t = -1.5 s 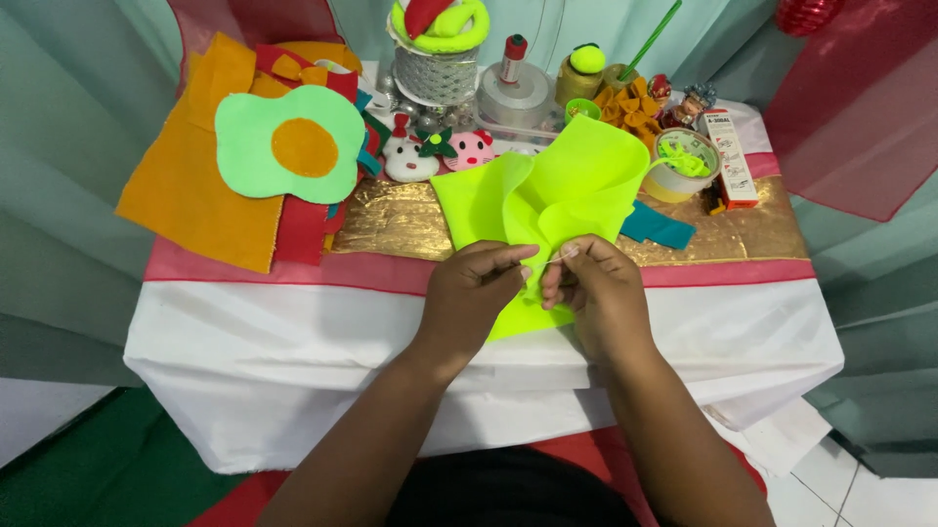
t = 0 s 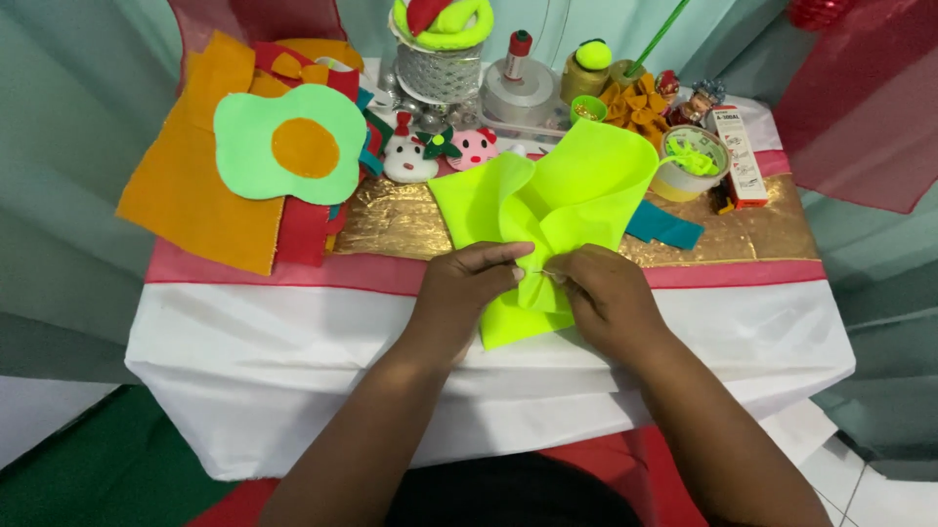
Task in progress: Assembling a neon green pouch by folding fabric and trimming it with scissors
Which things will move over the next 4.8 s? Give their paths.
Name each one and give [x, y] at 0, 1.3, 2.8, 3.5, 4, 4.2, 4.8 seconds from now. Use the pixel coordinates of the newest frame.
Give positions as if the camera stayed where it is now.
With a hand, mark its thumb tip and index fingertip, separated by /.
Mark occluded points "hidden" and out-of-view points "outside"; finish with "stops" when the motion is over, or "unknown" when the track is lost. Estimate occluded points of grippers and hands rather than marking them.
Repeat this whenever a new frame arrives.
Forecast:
right hand: [565, 271]/[551, 270] [566, 287]/[560, 270] [549, 294]/[550, 290] [549, 289]/[547, 263] [560, 279]/[551, 249] [562, 276]/[544, 256] [560, 276]/[530, 256]

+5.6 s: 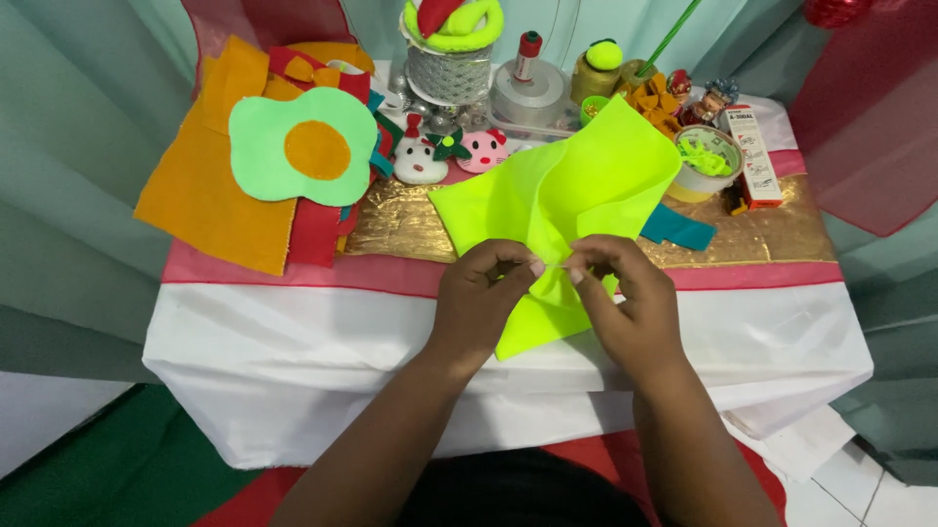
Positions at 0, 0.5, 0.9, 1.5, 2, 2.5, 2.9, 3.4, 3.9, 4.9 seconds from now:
right hand: [580, 274]/[573, 248] [571, 268]/[563, 267] [563, 265]/[556, 272] [564, 270]/[560, 266] [572, 271]/[567, 271] [573, 262]/[559, 259] [573, 259]/[557, 257] [580, 268]/[564, 261] [578, 257]/[563, 256] [585, 268]/[566, 270]

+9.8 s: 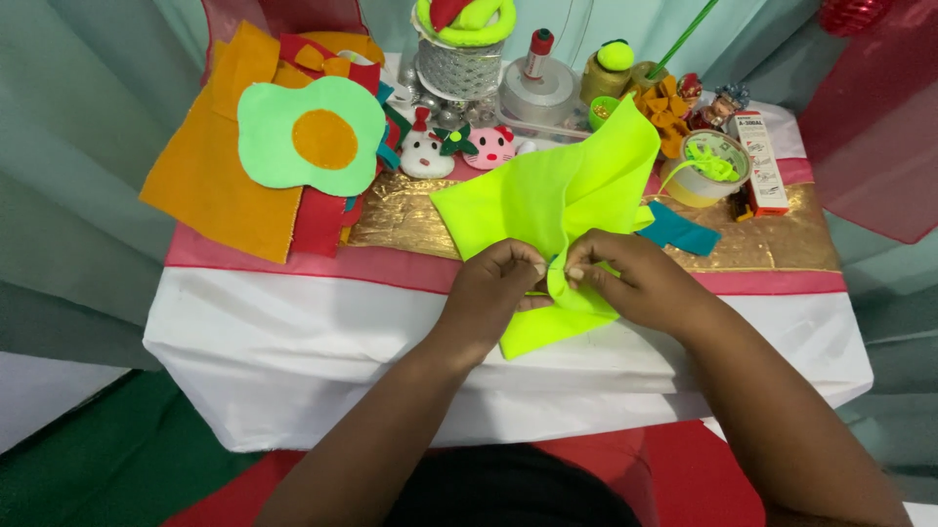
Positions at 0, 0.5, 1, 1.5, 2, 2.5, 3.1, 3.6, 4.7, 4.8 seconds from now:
neon green felt sheet: [553, 217] [551, 212] [555, 210] [561, 205] [565, 212] [563, 216] [565, 216] [574, 222] [566, 223] [567, 226]
left hand: [536, 268]/[545, 268] [554, 276]/[559, 242] [553, 279]/[552, 253] [544, 282]/[548, 258] [549, 279]/[547, 255] [544, 273]/[545, 252] [548, 273]/[548, 251] [549, 274]/[544, 258] [506, 249]/[527, 245] [507, 252]/[529, 242]
right hand: [577, 267]/[570, 273] [568, 265]/[568, 275] [574, 260]/[574, 252] [547, 271]/[540, 287] [497, 340]/[489, 343] [644, 266]/[629, 260] [578, 339]/[561, 353] [543, 364]/[525, 353] [551, 342]/[525, 350] [551, 340]/[528, 345]

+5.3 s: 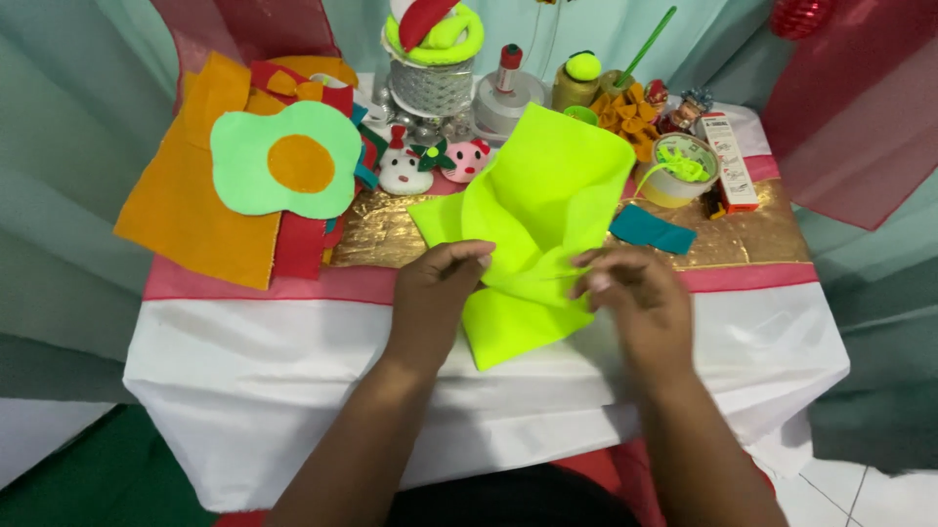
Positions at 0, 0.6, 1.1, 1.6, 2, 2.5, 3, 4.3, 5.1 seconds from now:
neon green felt sheet: [532, 231] [543, 231] [541, 236] [543, 236] stops
black-handled scissors: hidden hidden hidden [700, 233] [552, 367] [555, 351] [553, 346] [553, 335] [649, 324]
left hand: [485, 258]/[493, 245] [501, 276]/[513, 249] [505, 278]/[520, 252] [514, 281]/[527, 259] [519, 284]/[529, 259] [523, 287]/[532, 260] [521, 282]/[529, 257] [520, 282]/[531, 255] [512, 278]/[525, 252]
right hand: [596, 278]/[596, 268] [628, 193]/[622, 175] [650, 223]/[640, 199] [711, 241]/[702, 192] [561, 400]/[544, 333] [555, 383]/[555, 333] [548, 376]/[563, 338] [551, 364]/[568, 324] [640, 312]/[685, 286]

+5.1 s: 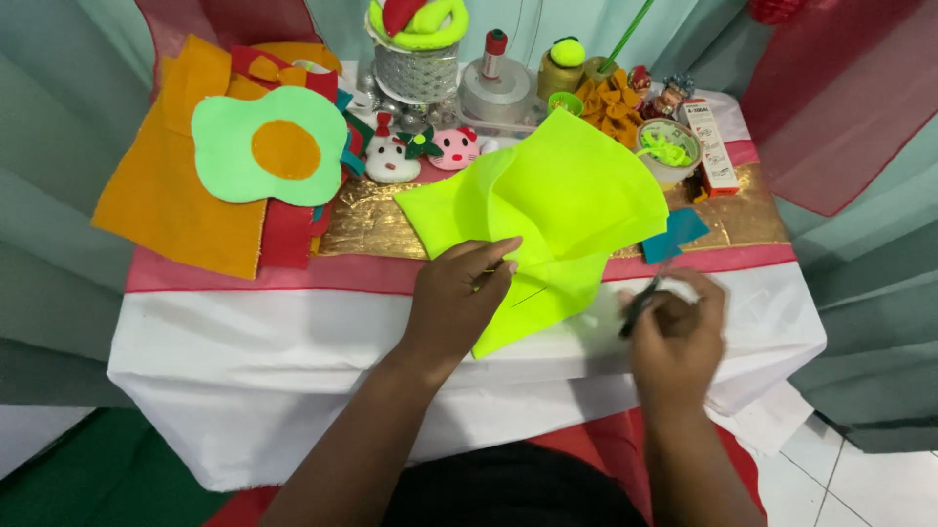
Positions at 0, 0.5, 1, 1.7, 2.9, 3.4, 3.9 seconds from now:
neon green felt sheet: [539, 225] [538, 225] [541, 223] [533, 222] [466, 283] [454, 292] [454, 292]
black-handled scissors: [639, 306] [635, 273] [633, 237] stops
sewing needle with thread: [529, 297] [529, 297] [529, 297] [699, 216] [686, 224] stops
left hand: [505, 262]/[518, 236] [504, 260]/[516, 233] [507, 261]/[519, 235] [537, 308]/[539, 273] [398, 331]/[416, 285] [555, 315]/[545, 274] [550, 314]/[538, 270]
right hand: [631, 295]/[674, 268] [639, 275]/[654, 259] [558, 264]/[558, 255] [705, 221]/[708, 209] [574, 298]/[563, 259] [577, 281]/[587, 282] [568, 269]/[582, 264]

